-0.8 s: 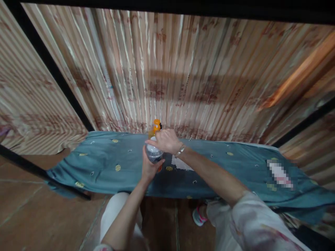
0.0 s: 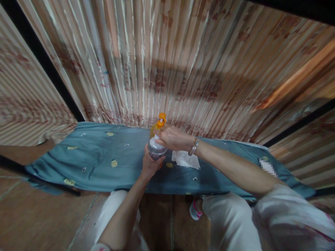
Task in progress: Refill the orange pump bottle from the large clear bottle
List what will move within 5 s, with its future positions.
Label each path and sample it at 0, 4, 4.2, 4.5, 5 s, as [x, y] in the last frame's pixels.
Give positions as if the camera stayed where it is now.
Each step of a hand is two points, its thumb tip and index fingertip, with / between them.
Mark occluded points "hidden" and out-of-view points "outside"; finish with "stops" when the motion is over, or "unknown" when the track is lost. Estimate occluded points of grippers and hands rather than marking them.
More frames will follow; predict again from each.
white bottle cap: hidden hidden [161, 134] [181, 142] [169, 172]
right hand: [155, 140]/[155, 137] [153, 139]/[154, 134] [158, 136]/[157, 132] [173, 148]/[173, 139] [164, 175]/[164, 169]

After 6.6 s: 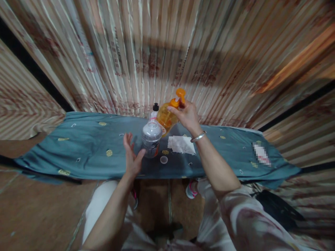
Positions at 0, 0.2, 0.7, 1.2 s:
orange translucent bottle: hidden [181, 122] [190, 147] [185, 143]
orange pump head with tube: hidden [193, 99] [195, 126] [185, 127]
left hand: [147, 148]/[127, 131] [144, 151]/[120, 134] [187, 164]/[172, 139] [183, 158]/[170, 137]

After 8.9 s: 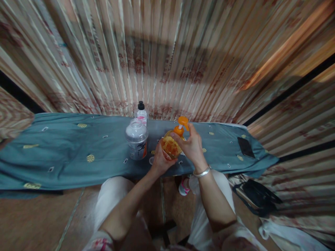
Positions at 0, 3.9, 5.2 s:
orange pump head with tube: [181, 126] [160, 130] [160, 130]
left hand: [175, 160]/[163, 138] [175, 161]/[156, 137] unknown
right hand: [167, 132]/[177, 124] [173, 165]/[180, 154] [160, 158]/[167, 148]

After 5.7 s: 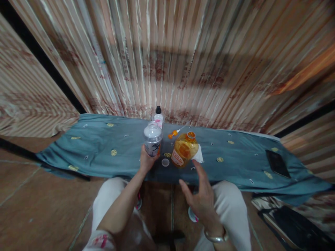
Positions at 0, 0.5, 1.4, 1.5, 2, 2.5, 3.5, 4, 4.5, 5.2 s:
large clear bottle: [153, 139] [154, 139] [151, 144] [149, 145] [154, 147] [161, 145] [165, 142] stops
orange translucent bottle: [184, 150] [184, 150] [184, 150] [184, 150] [184, 149] [204, 130] [197, 137] [197, 138] [193, 138] [194, 138]
left hand: [159, 154]/[148, 145] [159, 151]/[151, 146] [137, 150]/[146, 150] [136, 150]/[145, 148] [140, 151]/[149, 149] [146, 149]/[154, 147] [151, 144]/[154, 142] [151, 144]/[153, 142] [148, 143]/[151, 140] [147, 141]/[148, 139]
right hand: [177, 177]/[189, 160] [141, 145]/[157, 130] [135, 151]/[150, 136] [137, 160]/[157, 136] [174, 156]/[187, 140] [194, 135]/[203, 130] [189, 142]/[197, 132] [189, 143]/[198, 134] stops

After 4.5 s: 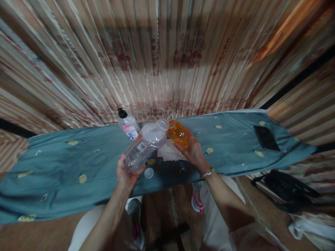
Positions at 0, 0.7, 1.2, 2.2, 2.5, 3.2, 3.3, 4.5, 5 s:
large clear bottle: [145, 146] [144, 148] [144, 146] [142, 145] [143, 145] [141, 144] [140, 144] [136, 145] [136, 145]
left hand: [126, 154]/[130, 149] [124, 153]/[127, 148] [122, 151]/[126, 149] [121, 153]/[125, 148] [122, 151]/[127, 147] [123, 153]/[122, 148] [122, 153]/[120, 148] [114, 148]/[115, 148] [113, 149]/[112, 149]

